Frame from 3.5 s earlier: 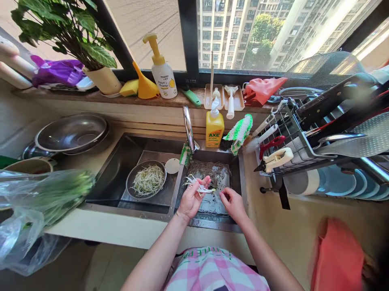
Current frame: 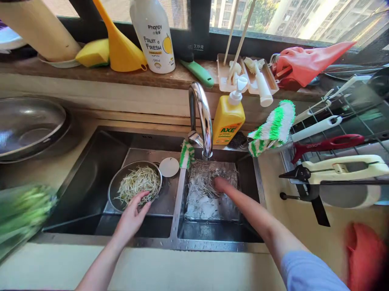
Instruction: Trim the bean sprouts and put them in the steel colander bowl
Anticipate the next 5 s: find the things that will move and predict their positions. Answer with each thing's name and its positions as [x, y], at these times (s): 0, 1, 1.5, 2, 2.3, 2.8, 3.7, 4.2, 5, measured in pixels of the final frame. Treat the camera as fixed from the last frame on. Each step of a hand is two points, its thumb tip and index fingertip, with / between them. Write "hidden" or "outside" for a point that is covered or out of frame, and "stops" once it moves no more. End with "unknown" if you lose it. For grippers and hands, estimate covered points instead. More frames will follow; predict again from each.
bunch of bean sprouts: hidden hidden [224, 204] [229, 209] [227, 206] [219, 201] [218, 205] stops
left hand: [150, 202]/[150, 193] [199, 238]/[202, 228] [208, 225]/[209, 219] [217, 212]/[212, 202] [219, 208]/[220, 215] [222, 204]/[222, 200] [219, 203]/[218, 200] [214, 199]/[212, 198] [222, 202]/[216, 197]

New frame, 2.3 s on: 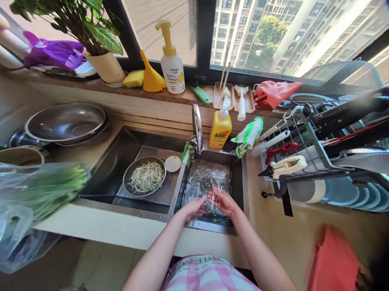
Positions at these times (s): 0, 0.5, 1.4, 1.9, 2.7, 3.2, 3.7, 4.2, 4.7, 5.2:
bunch of bean sprouts: [214, 195] [208, 189] [206, 189] [204, 192] [205, 191] [206, 191] [212, 186] [212, 188] [211, 187] [213, 190]
left hand: [207, 195]/[209, 202] [209, 190]/[211, 189] [206, 188]/[207, 187] [203, 185]/[202, 185] [208, 187]/[205, 184] [211, 188]/[209, 188] [214, 192]/[213, 195] [215, 194]/[215, 196] [212, 194]/[214, 196] [212, 195]/[215, 196]
right hand: [212, 191]/[211, 191] [207, 199]/[205, 187] [216, 190]/[219, 185] [216, 193]/[214, 188] [222, 191]/[221, 189] [217, 196]/[215, 198] [225, 184]/[219, 176] [226, 180]/[221, 181] [215, 192]/[213, 191] [217, 192]/[217, 193]

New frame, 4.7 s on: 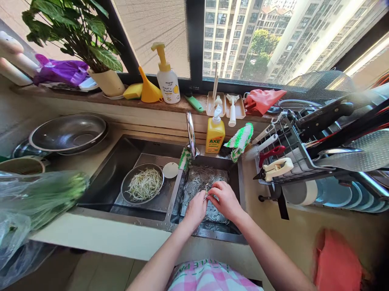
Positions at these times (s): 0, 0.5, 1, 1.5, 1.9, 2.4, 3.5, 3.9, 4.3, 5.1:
bunch of bean sprouts: [207, 192] [209, 195] [208, 193] [191, 192] [196, 194] [201, 195] [201, 194] [202, 195] [202, 195] [196, 191]
left hand: [208, 198]/[209, 200] [208, 199]/[211, 201] [207, 197]/[208, 200] [189, 186]/[193, 185] [193, 188]/[198, 186] [204, 194]/[206, 192] [201, 190]/[202, 189] [203, 192]/[205, 191] [203, 192]/[205, 192] [196, 187]/[198, 186]
right hand: [210, 196]/[209, 195] [213, 196]/[212, 197] [215, 186]/[213, 188] unknown

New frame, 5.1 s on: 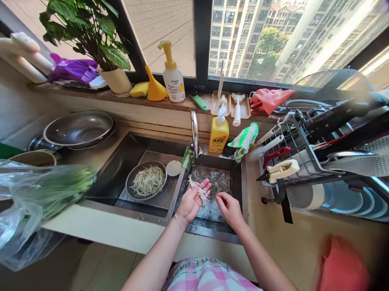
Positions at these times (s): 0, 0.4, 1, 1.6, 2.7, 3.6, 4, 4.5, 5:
bunch of bean sprouts: [198, 190] [200, 192] [200, 192] [195, 189] [202, 192] [186, 198] hidden hidden hidden
left hand: [198, 186]/[200, 185] [201, 187]/[200, 187] [199, 186]/[200, 187] [199, 187]/[200, 187] [200, 185]/[203, 186] [186, 194]/[190, 195] unknown
right hand: [217, 199]/[215, 201] [210, 202]/[212, 208] [206, 203]/[208, 202] [219, 205]/[221, 204] [209, 201]/[210, 199] [224, 211]/[221, 207] [215, 204]/[213, 206] [211, 170]/[211, 170] unknown

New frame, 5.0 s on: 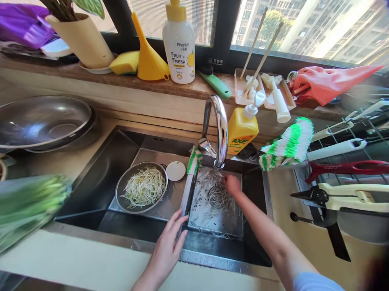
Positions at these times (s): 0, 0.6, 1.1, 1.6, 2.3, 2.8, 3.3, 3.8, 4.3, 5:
bunch of bean sprouts: hidden [221, 180] [229, 216] [235, 238] [221, 220] [226, 229] [230, 229] [237, 247] [233, 239] [233, 242]
left hand: [185, 232]/[188, 218] [206, 243]/[211, 230] [227, 220]/[231, 221] [232, 220]/[234, 220] [219, 205]/[221, 206] [238, 229]/[235, 225] [243, 231]/[237, 226] [245, 253]/[246, 257] [240, 236]/[241, 243] [238, 234]/[243, 244]

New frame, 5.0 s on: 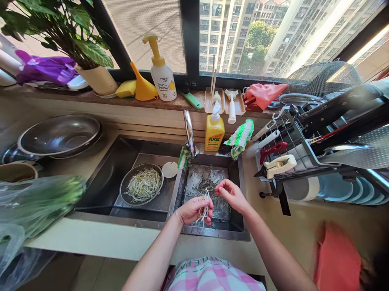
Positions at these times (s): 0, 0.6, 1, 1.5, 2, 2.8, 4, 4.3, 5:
bunch of bean sprouts: [205, 206] [202, 194] [202, 194] [205, 194] [205, 195] [206, 194] [204, 191] [205, 194] [209, 202]
left hand: [208, 201]/[212, 207] [199, 187]/[203, 185] [200, 190]/[202, 185] [201, 188]/[203, 186] [208, 199]/[206, 186] [212, 201]/[206, 188] [214, 203]/[210, 190] [214, 206]/[211, 192] [206, 194]/[207, 193]
right hand: [219, 188]/[219, 190] [213, 201]/[214, 202] [213, 201]/[212, 201] [217, 198]/[217, 201] [213, 199]/[215, 202] [216, 200]/[213, 201] [210, 199]/[210, 199] [211, 199]/[213, 202] [215, 196]/[216, 198]

